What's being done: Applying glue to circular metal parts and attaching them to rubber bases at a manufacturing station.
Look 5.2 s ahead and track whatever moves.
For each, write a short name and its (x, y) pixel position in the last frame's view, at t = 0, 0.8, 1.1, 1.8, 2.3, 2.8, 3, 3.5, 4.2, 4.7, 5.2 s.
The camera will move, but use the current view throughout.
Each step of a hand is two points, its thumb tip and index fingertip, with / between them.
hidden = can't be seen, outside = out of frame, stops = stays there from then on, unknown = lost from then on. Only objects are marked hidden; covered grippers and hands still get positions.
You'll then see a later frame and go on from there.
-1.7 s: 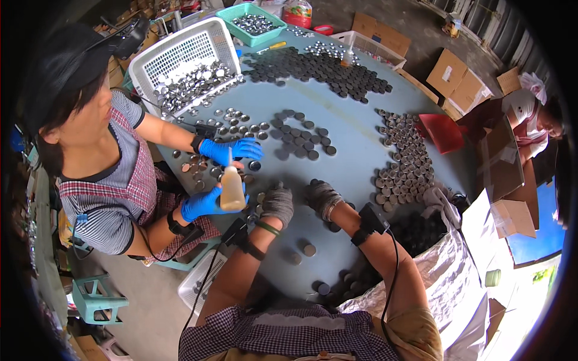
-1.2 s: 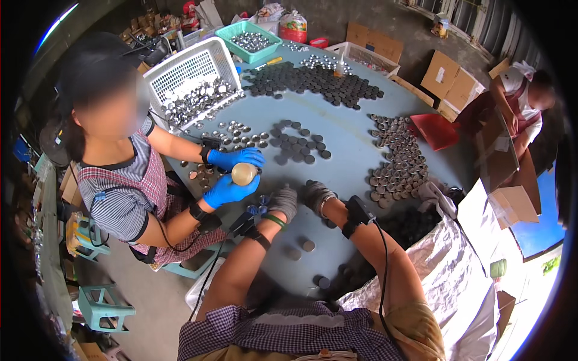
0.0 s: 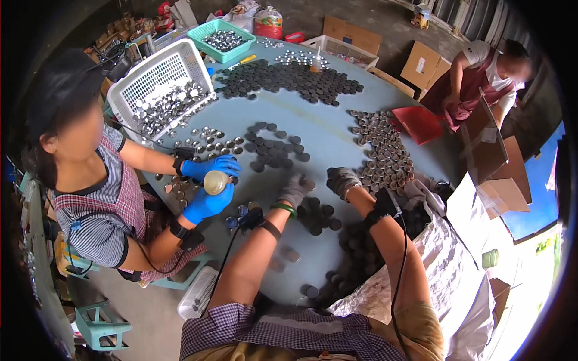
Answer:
left hand: (306, 182)/(303, 179) (306, 220)/(300, 209) (293, 234)/(290, 224) (255, 246)/(249, 237) (257, 230)/(254, 220) (261, 239)/(257, 233) (258, 249)/(254, 246) (294, 206)/(291, 201) (306, 228)/(305, 219) (276, 246)/(270, 236) (272, 252)/(266, 243)
right hand: (333, 180)/(334, 178) (308, 201)/(305, 192) (295, 196)/(296, 190) (263, 224)/(264, 219) (286, 223)/(286, 222) (283, 219)/(283, 216) (290, 220)/(289, 215) (306, 194)/(306, 185) (328, 218)/(326, 208) (284, 220)/(287, 212) (257, 214)/(259, 208)

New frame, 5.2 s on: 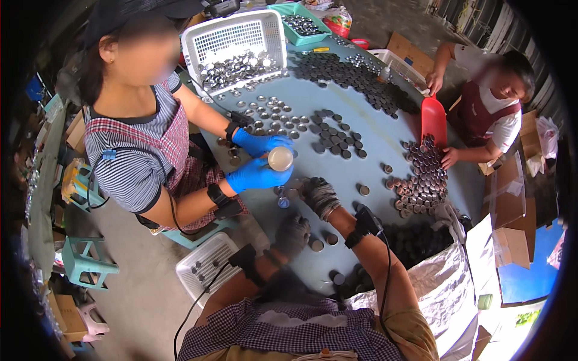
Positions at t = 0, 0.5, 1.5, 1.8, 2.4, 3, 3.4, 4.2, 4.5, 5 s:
left hand: (306, 233)/(303, 223) (283, 204)/(283, 193) (283, 224)/(282, 217) (323, 204)/(323, 198) (356, 224)/(356, 214) (307, 218)/(305, 209) (293, 224)/(291, 215) (294, 207)/(291, 196) (289, 210)/(290, 202) (285, 222)/(283, 214)
right hand: (303, 192)/(304, 187) (315, 206)/(316, 204) (324, 208)/(327, 205) (366, 189)/(368, 185) (356, 215)/(354, 204) (334, 197)/(338, 192) (305, 184)/(308, 180) (325, 201)/(328, 196) (327, 203)/(328, 197) (336, 204)/(337, 196)

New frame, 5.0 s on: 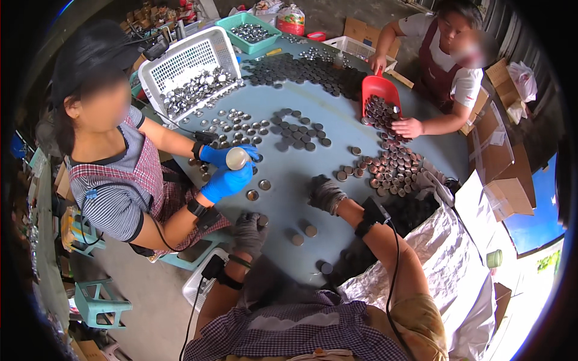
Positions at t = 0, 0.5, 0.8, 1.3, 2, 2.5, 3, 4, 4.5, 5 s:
metal-capped round disc: (262, 221) (326, 187) (326, 187) (326, 187) (326, 187) (326, 187) (326, 187) (326, 187) (326, 187) hidden
left hand: (265, 224)/(261, 217) (339, 208)/(341, 196) (331, 211)/(333, 203) (272, 223)/(269, 218) (271, 218)/(266, 205) (256, 196)/(249, 185) (261, 205)/(258, 201) (283, 230)/(279, 222) (270, 226)/(270, 223) (271, 227)/(269, 226)
right hand: (311, 197)/(312, 189) (355, 198)/(354, 190) (343, 206)/(342, 199) (293, 203)/(295, 195) (276, 192)/(279, 189) (286, 196)/(287, 193) (285, 195)/(286, 192) (303, 222)/(303, 209) (298, 225)/(296, 212) (329, 178)/(334, 165)

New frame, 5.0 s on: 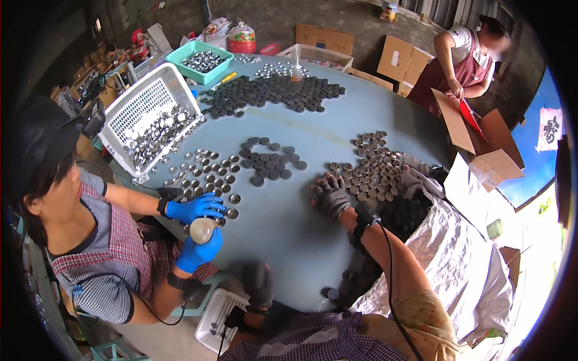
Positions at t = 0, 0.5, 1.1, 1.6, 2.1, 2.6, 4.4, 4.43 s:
bunch of black rubber discs: (270, 161) (270, 161) (270, 161) (260, 167) (262, 165) (270, 170) (287, 190) (287, 191)
left hand: (266, 268)/(265, 268) (267, 270)/(265, 271) (270, 271)/(268, 272) (277, 259)/(268, 250) (276, 183)/(262, 175) (275, 179)/(264, 175) (273, 177)/(263, 168) (273, 176)/(263, 167)
right hand: (313, 201)/(314, 186) (328, 164)/(331, 152) (297, 154)/(298, 145) (280, 179)/(277, 171) (282, 171)/(280, 161) (253, 154)/(253, 142) (277, 172)/(273, 162) (275, 175)/(271, 164)

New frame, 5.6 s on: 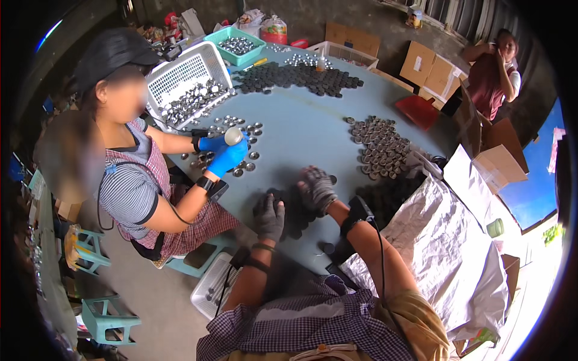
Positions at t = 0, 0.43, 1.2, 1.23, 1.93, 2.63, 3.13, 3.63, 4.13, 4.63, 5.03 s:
bunch of black rubber discs: (295, 212) (306, 217) (302, 213) stops
left hand: (285, 202)/(275, 192) (291, 200)/(279, 193) (287, 197)/(284, 187) (288, 196)/(286, 187) (272, 191)/(268, 189) (273, 192)/(268, 190) (271, 193)/(267, 188) (255, 191)/(254, 185) (253, 200)/(251, 194) stops
right hand: (302, 187)/(302, 175) (311, 191)/(314, 180) (309, 189)/(307, 185) (309, 187)/(308, 183) (288, 168)/(289, 163) (280, 165)/(280, 163) (290, 161)/(292, 158) (291, 173)/(290, 165) (277, 179)/(276, 172) (261, 168)/(264, 165) (260, 171)/(262, 166)

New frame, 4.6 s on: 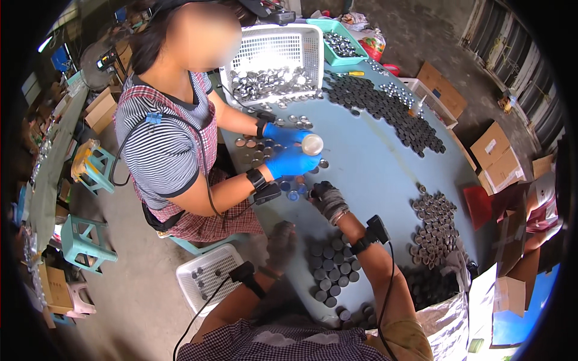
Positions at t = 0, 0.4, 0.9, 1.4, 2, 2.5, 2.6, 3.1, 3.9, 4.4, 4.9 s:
right hand: (311, 197)/(315, 193) (307, 196)/(311, 191) (325, 208)/(326, 200) (341, 229)/(351, 226) (335, 222)/(339, 214) (295, 199)/(299, 189) (298, 199)/(301, 192) (322, 215)/(324, 209) (344, 243)/(342, 237) (330, 232)/(330, 223) (322, 212)/(322, 207)

